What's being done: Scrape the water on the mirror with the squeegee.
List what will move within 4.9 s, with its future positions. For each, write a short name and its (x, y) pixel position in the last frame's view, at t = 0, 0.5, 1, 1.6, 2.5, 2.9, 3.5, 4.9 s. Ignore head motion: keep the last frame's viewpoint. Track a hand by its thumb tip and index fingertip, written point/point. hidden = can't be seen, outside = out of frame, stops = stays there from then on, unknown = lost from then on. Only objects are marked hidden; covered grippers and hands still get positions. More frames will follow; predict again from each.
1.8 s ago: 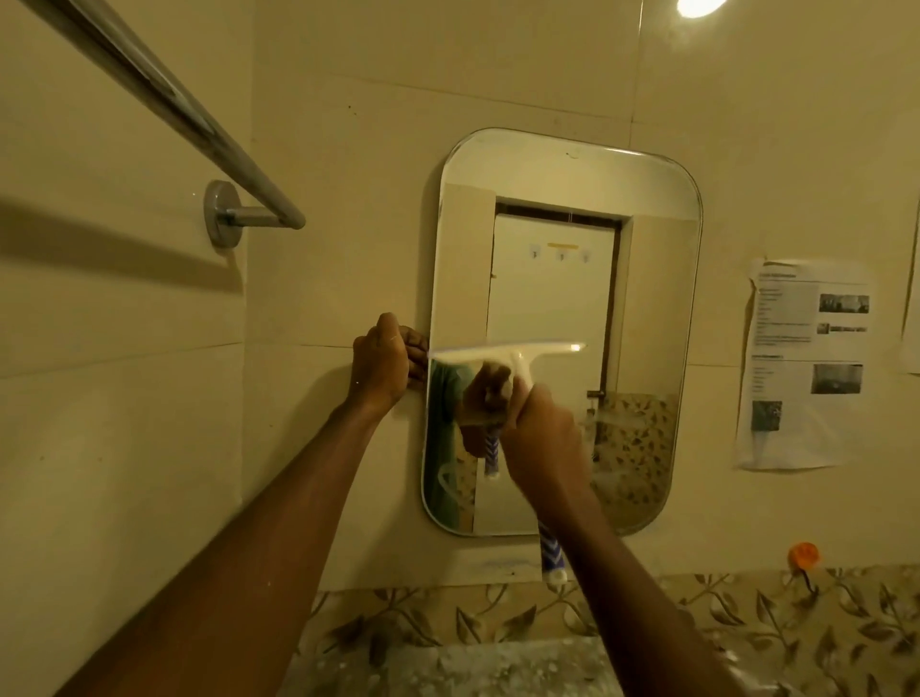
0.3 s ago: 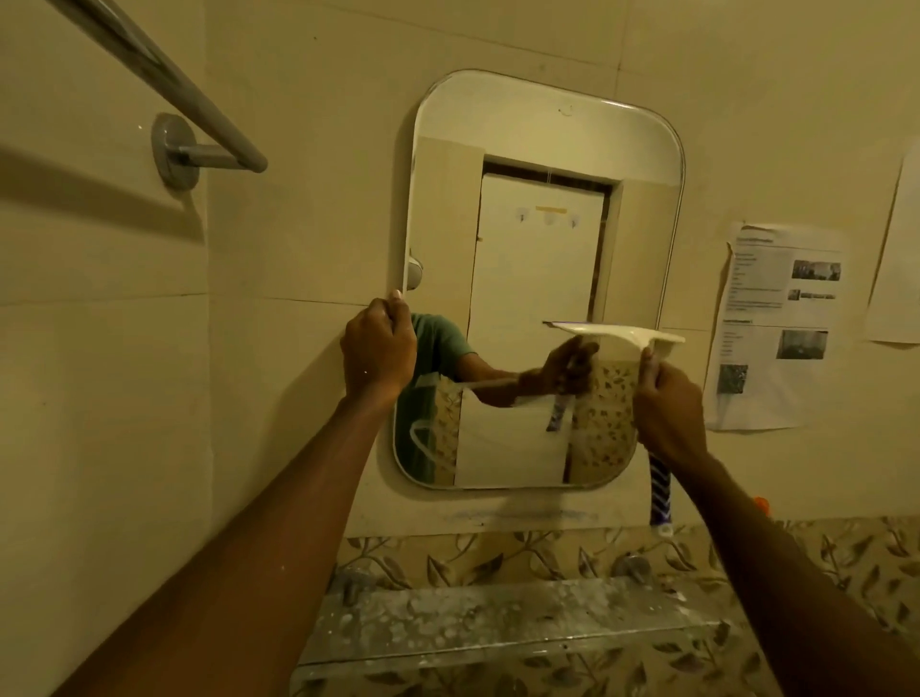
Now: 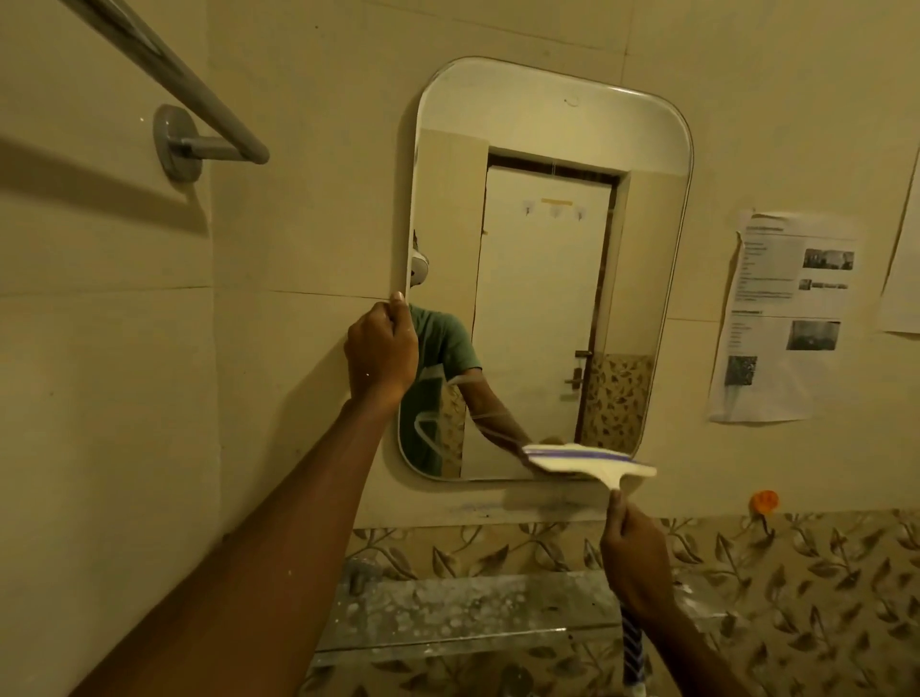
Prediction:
white squeegee with blue striped handle: (611, 477) (563, 417) (541, 383) (495, 393) (567, 131) (537, 252) (543, 265) (520, 250)
left hand: (393, 292)/(405, 322) (391, 295)/(404, 333) (387, 299)/(403, 340) (379, 290)/(404, 334) (400, 124)/(417, 181) (397, 131)/(411, 185) (394, 136)/(407, 186) (383, 132)/(407, 189)
right hand: (617, 490)/(604, 528) (561, 432)/(541, 461) (538, 399)/(522, 429) (490, 409)/(478, 432) (570, 113)/(550, 172) (534, 256)/(521, 301) (540, 266)/(530, 314) (516, 259)/(514, 298)

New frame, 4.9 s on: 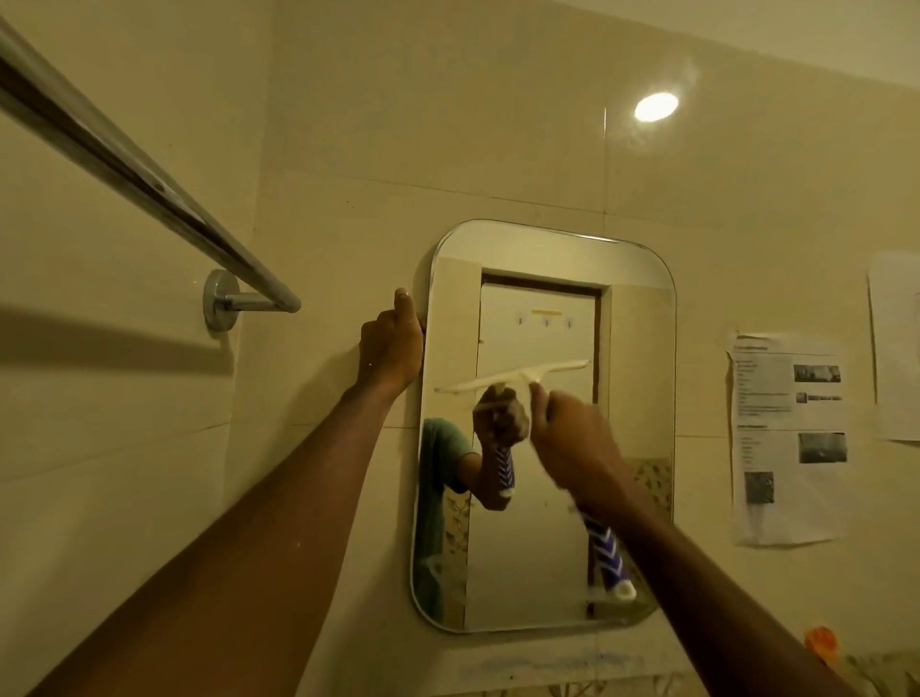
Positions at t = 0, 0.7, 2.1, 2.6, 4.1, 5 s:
white squeegee with blue striped handle: (532, 379) (638, 375) (521, 441) (578, 486) (606, 587) (506, 589)
left hand: (404, 282)/(422, 324) (411, 311)/(421, 348) (402, 385)/(415, 420) (404, 413)/(419, 448) (398, 429)/(415, 458) (399, 431)/(416, 461)
right hand: (528, 388)/(529, 425) (636, 376)/(627, 420) (524, 449)/(509, 480) (581, 501)/(563, 542) (612, 600)/(594, 647) (503, 610)/(488, 643)

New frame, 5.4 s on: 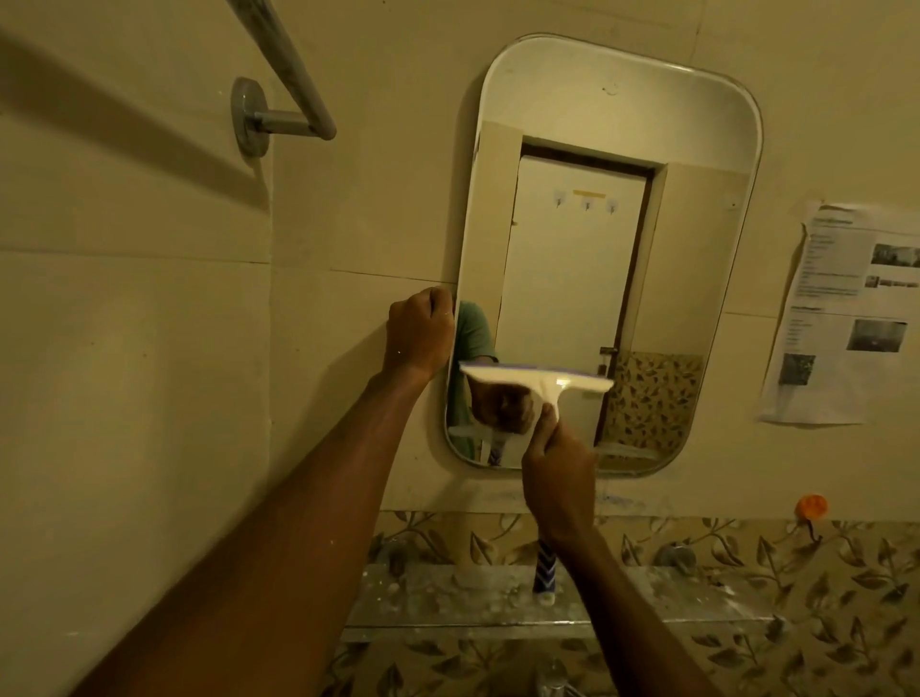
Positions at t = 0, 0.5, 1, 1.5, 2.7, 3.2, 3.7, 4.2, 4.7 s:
white squeegee with blue striped handle: (549, 394) (607, 277) (605, 378) (609, 373) (703, 277) (636, 361) (580, 414) (534, 446) (525, 442)
left hand: (437, 285)/(452, 317) (427, 230)/(448, 267) (456, 192)/(466, 225) (457, 206)/(469, 237) (462, 211)/(464, 235) (454, 249)/(461, 278) (444, 325)/(453, 359) (436, 329)/(452, 363) (433, 329)/(453, 362)
right hand: (546, 410)/(526, 441) (609, 284)/(587, 326) (605, 388)/(592, 431) (603, 390)/(588, 422) (707, 282)/(683, 324) (639, 371)/(615, 413) (578, 430)/(558, 469) (536, 461)/(521, 499) (527, 465)/(516, 489)

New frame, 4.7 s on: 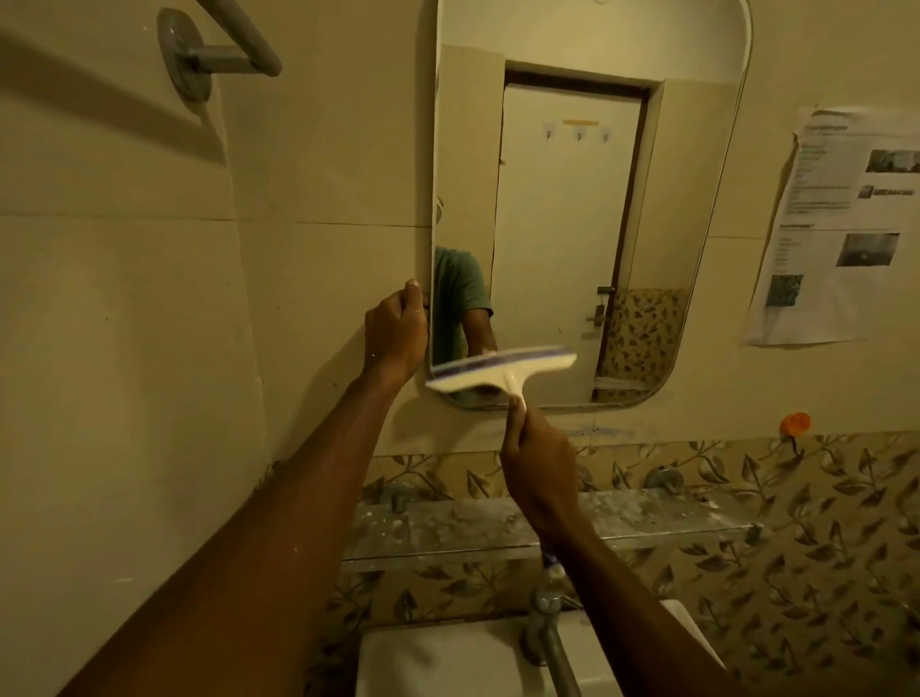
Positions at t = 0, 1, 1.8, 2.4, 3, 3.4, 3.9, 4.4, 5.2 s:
white squeegee with blue striped handle: (512, 382) (577, 413) (631, 420) (491, 415) (458, 398) (538, 407) (570, 410) (572, 395) (668, 426)
left hand: (412, 276)/(435, 308) (417, 288)/(438, 315) (418, 292)/(434, 318) (418, 294)/(433, 321) (417, 290)/(438, 319) (419, 287)/(431, 319) (419, 289)/(437, 318) (417, 300)/(438, 324) (439, 311)/(438, 315)
right hand: (514, 403)/(505, 427) (582, 424)/(571, 466) (642, 422)/(627, 472) (502, 437)/(518, 450) (474, 412)/(498, 431) (557, 409)/(572, 442) (597, 415)/(609, 443) (602, 391)/(614, 427) (696, 446)/(701, 426)

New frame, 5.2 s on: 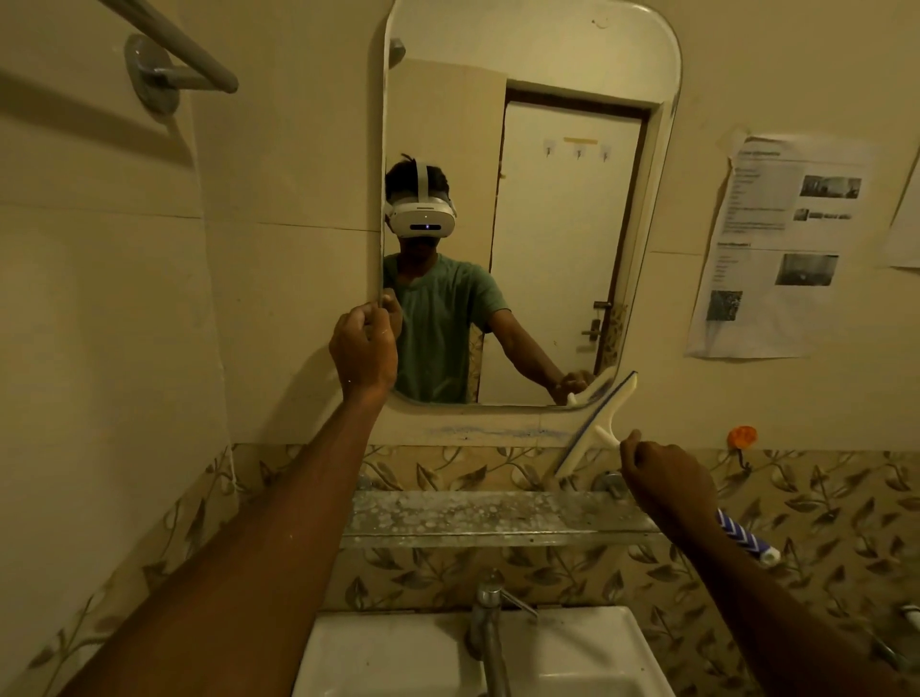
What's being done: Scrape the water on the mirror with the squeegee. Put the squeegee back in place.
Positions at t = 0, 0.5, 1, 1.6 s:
white squeegee with blue striped handle: (605, 430) (598, 450) (750, 595) outside
left hand: (379, 308)/(385, 313) (442, 380)/(440, 354) (599, 587)/(586, 526) outside
right hand: (627, 449)/(638, 432) (603, 456)/(595, 490) (769, 613)/(738, 637) outside

